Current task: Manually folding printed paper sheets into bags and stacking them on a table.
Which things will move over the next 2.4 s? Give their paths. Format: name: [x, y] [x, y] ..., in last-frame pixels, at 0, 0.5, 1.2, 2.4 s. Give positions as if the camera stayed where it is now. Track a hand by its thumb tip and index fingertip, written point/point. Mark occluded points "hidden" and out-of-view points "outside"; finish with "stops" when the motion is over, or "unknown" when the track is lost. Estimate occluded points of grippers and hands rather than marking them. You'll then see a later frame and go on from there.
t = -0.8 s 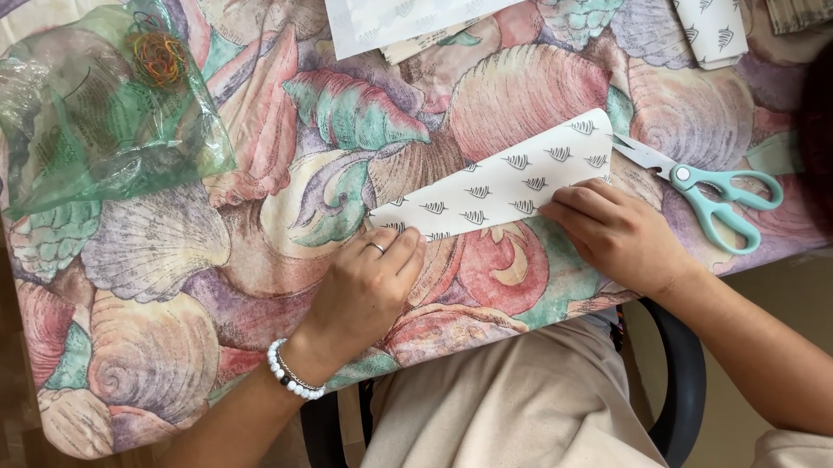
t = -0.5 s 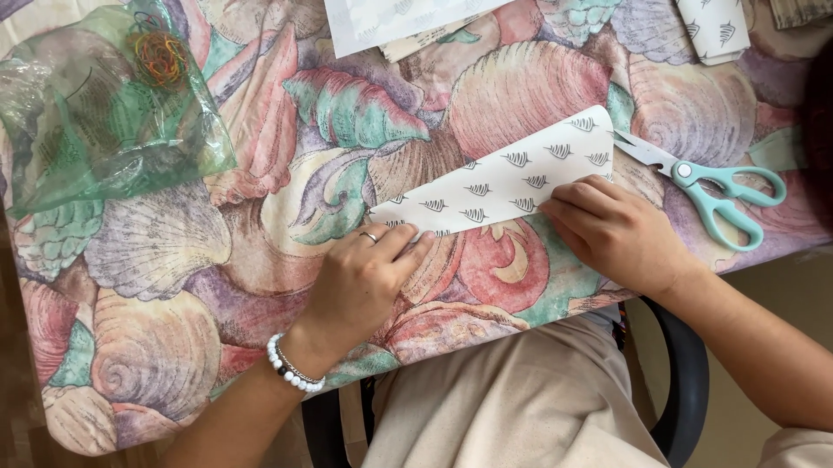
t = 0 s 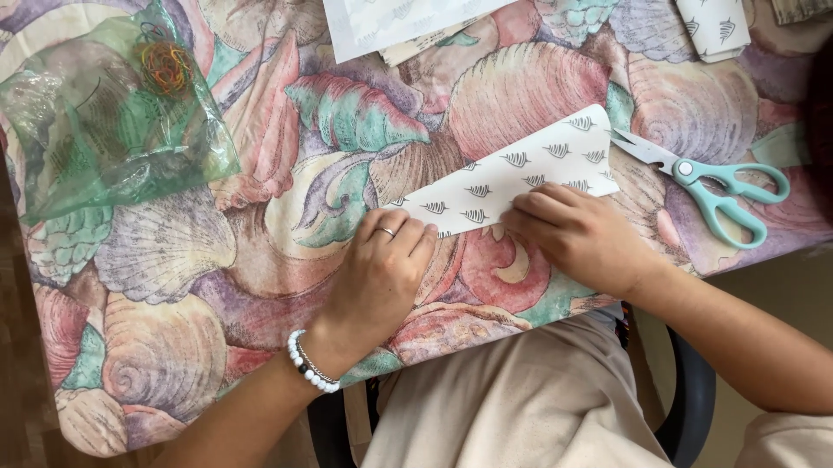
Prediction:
left hand: [421, 243]/[435, 231] [410, 239]/[431, 232] [403, 238]/[429, 235] [397, 247]/[427, 229]
right hand: [520, 218]/[514, 222] [561, 210]/[551, 211] [514, 222]/[512, 223] [562, 212]/[555, 203]

